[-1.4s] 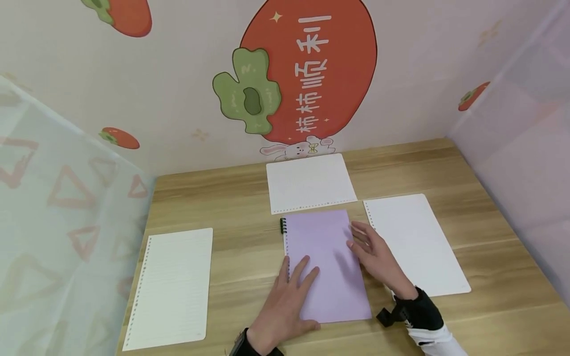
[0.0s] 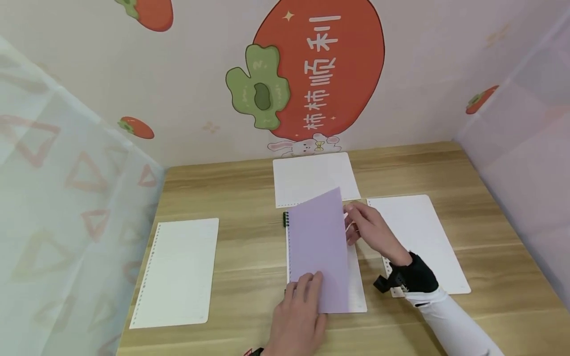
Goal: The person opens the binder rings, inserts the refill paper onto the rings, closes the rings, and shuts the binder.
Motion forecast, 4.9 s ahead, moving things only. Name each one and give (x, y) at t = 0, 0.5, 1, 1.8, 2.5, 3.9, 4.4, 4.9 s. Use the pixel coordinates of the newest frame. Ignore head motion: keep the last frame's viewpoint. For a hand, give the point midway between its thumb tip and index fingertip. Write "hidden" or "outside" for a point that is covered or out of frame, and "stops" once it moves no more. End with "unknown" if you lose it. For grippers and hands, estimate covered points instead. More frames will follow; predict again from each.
purple ring binder: (321, 257) (302, 260) (290, 260) (295, 262) stops
left hand: (317, 294) (265, 286) (222, 289) (224, 303) (229, 290) (286, 217) (285, 222) (285, 231)
right hand: (341, 214) (316, 260) (319, 259) (325, 258) (325, 258) (290, 213) (290, 215) (291, 227)

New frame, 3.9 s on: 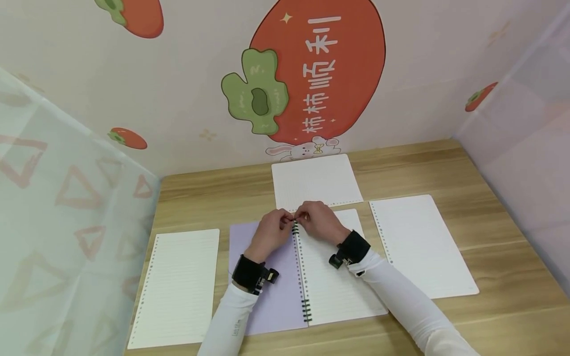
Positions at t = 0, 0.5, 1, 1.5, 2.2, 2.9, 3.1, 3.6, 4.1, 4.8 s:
left hand: (288, 223) (287, 228) (288, 238) (287, 237) (286, 238) (296, 281) (299, 296) (301, 307) stops
right hand: (292, 219) (292, 220) (294, 234) (294, 236) (294, 237) (300, 272) (301, 293) (303, 305) stops

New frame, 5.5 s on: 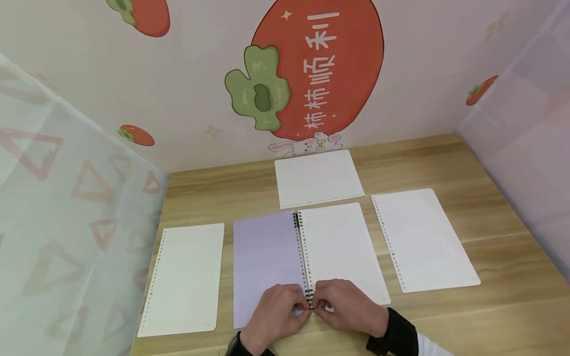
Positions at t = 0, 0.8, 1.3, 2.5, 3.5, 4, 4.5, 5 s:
left hand: (305, 314) (304, 314) (303, 314) (302, 312) (317, 284) (370, 264) (397, 269) (396, 271)
right hand: (309, 314) (309, 315) (310, 315) (310, 313) (357, 260) (402, 234) (436, 231) (441, 230)

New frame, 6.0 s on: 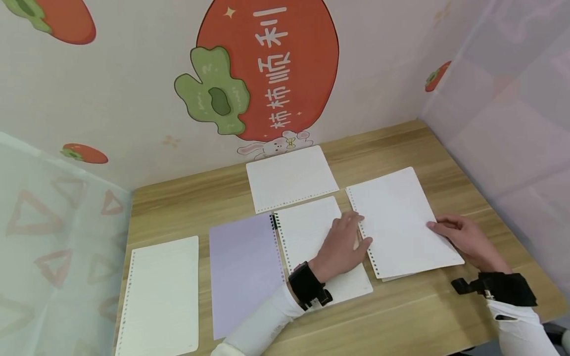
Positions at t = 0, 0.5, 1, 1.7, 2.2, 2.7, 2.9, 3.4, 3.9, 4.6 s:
white punched refill sheet: (403, 223) (380, 234) (351, 242) (324, 248) stops
left hand: (364, 229) (334, 217) (306, 223) (271, 232) (279, 238) stops
right hand: (427, 225) (404, 236) (377, 238) (354, 241) (350, 243) (346, 242) (346, 242) (345, 242) (343, 237) (344, 236)

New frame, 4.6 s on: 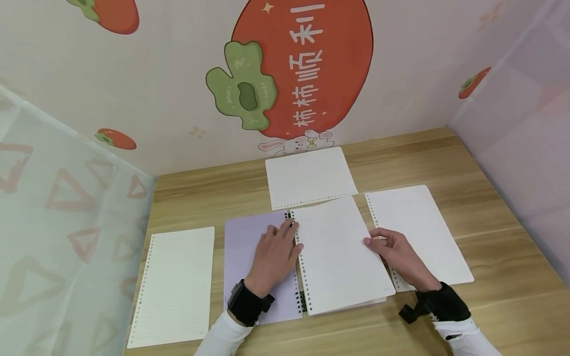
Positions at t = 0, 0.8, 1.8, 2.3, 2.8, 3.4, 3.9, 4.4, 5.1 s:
right hand: (362, 242) (360, 247) (361, 252) (362, 254) (367, 250) (370, 252) (406, 233) (429, 231) (436, 225)

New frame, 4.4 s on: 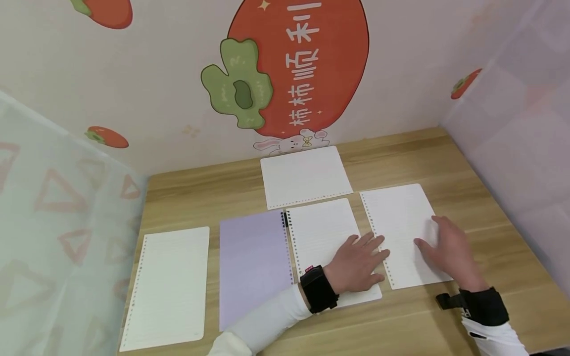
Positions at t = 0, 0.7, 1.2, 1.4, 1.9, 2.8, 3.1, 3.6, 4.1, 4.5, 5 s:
white punched refill sheet: (412, 235) (414, 235) (414, 233) (415, 233) (419, 233) (363, 235) (348, 238) (333, 247) stops
left hand: (382, 267) (383, 269) (384, 268) (384, 267) (381, 256) (323, 232) (307, 233) (283, 229) (290, 231) stops
right hand: (423, 230) (430, 223) (439, 226) (439, 228) (447, 228) (388, 232) (372, 234) (355, 237) stops

